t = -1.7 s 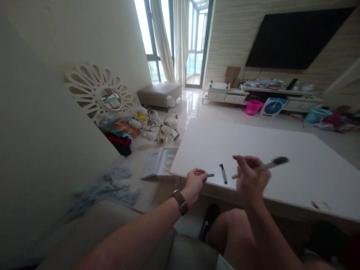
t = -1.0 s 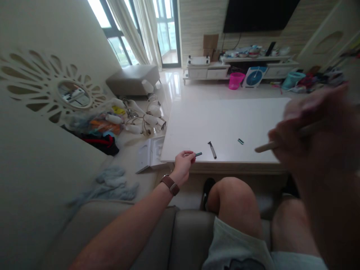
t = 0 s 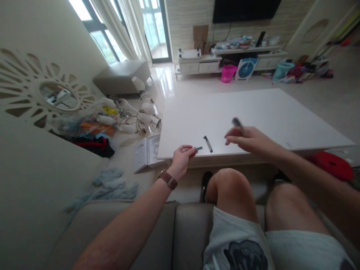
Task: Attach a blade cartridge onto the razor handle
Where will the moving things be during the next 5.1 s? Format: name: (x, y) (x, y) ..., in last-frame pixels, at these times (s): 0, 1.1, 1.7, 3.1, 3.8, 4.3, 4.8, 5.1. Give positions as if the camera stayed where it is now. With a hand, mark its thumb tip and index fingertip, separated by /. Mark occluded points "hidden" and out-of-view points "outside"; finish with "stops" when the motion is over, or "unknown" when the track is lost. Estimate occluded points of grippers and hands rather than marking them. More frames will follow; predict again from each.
beige toothbrush: (239, 129) (209, 144) (207, 148) (202, 151) (203, 152) (202, 155) (207, 154) (206, 159)
left hand: (196, 148)/(192, 148) (194, 148)/(194, 148) (196, 150)/(195, 149) (196, 149)/(194, 149) (197, 149)/(195, 149) (196, 149)/(194, 149) (204, 156)/(201, 155) (201, 152)/(201, 153)
right hand: (222, 142)/(225, 141) (206, 142)/(204, 148) (205, 148)/(206, 154) (203, 153)/(206, 159) (204, 153)/(208, 159) (204, 154)/(207, 160) (204, 156)/(200, 155) (206, 157)/(199, 153)

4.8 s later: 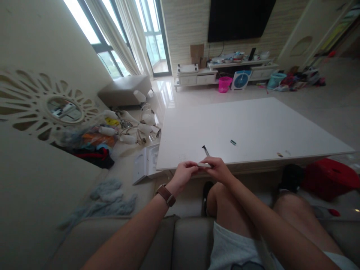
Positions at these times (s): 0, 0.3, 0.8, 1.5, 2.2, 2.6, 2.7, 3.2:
left hand: (201, 167)/(199, 166) (198, 163)/(198, 164) (194, 161)/(194, 160) (193, 161)/(194, 160) (192, 160)/(192, 159) (192, 160)/(192, 159) (193, 161)/(193, 160) (199, 166)/(199, 167)
right hand: (201, 167)/(198, 166) (204, 167)/(196, 164) (202, 162)/(198, 157) (201, 161)/(199, 159) (200, 165)/(200, 167) (201, 166)/(203, 169) (201, 165)/(202, 164) (204, 171)/(197, 170)

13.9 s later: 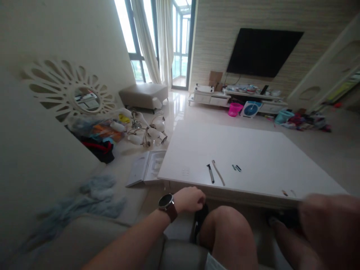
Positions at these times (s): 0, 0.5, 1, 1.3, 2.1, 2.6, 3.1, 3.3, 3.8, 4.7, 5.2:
razor blade cartridge: (235, 167) (235, 167) (235, 167) (235, 167) (235, 167) (235, 167) (235, 167) (235, 167) (235, 167) (221, 158) (212, 152)
small clear plastic case: (186, 171) (186, 171) (186, 171) (186, 171) (186, 171) (195, 172) (199, 161) (198, 161) (202, 163) (190, 162) (190, 164)
left hand: (199, 205)/(202, 206) (192, 205)/(193, 204) (192, 207)/(192, 206) (194, 208)/(194, 206) (194, 208)/(194, 207) (195, 201)/(193, 200) (185, 164)/(186, 163) (188, 163)/(188, 164) (192, 163)/(188, 165) (183, 163)/(185, 161) (183, 163)/(186, 162)

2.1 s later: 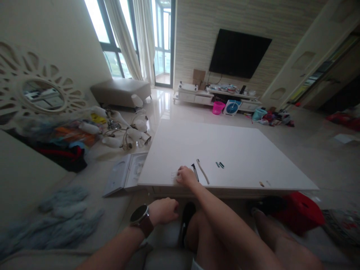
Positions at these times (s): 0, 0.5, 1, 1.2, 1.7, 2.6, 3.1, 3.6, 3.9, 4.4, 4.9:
razor blade cartridge: (218, 164) (218, 164) (218, 164) (218, 164) (218, 164) (204, 157) (194, 152) (184, 157) (179, 163) (169, 169) (172, 172)
small clear plastic case: (175, 177) (175, 176) (173, 167) (170, 169) (172, 172) (162, 171) (161, 174) (160, 173) (165, 176) stops
left hand: (177, 216)/(177, 213) (177, 207)/(176, 205) (164, 168)/(167, 167) (167, 167)/(169, 167) (172, 167)/(168, 169) (163, 167)/(164, 165) (163, 167)/(166, 166) (163, 168)/(167, 166) (165, 169)/(168, 167) (167, 169)/(169, 169) (170, 170)/(170, 169)
right hand: (178, 179)/(178, 177) (178, 178)/(179, 176) (175, 173)/(175, 170) (172, 175)/(172, 170) (171, 178)/(172, 170) (216, 169)/(216, 170) (195, 150)/(194, 147) (182, 157)/(185, 155) (178, 163)/(179, 163) (170, 170)/(170, 171) (175, 165)/(174, 167)

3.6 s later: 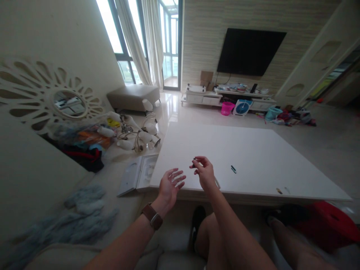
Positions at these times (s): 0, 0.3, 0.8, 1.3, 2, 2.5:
razor blade cartridge: (195, 161) (192, 168) (181, 174) (184, 178) (188, 180) (189, 179)
small clear plastic case: (173, 179) (175, 180) (177, 180) (178, 181) (183, 182) (183, 182)
left hand: (175, 172)/(178, 170) (176, 173)/(179, 171) (178, 173)/(180, 174) (181, 174)/(181, 173) (187, 175)/(184, 174) (188, 175)/(185, 174)
right hand: (193, 161)/(195, 159) (189, 168)/(190, 167) (181, 174)/(181, 175) (186, 169)/(185, 172) stops

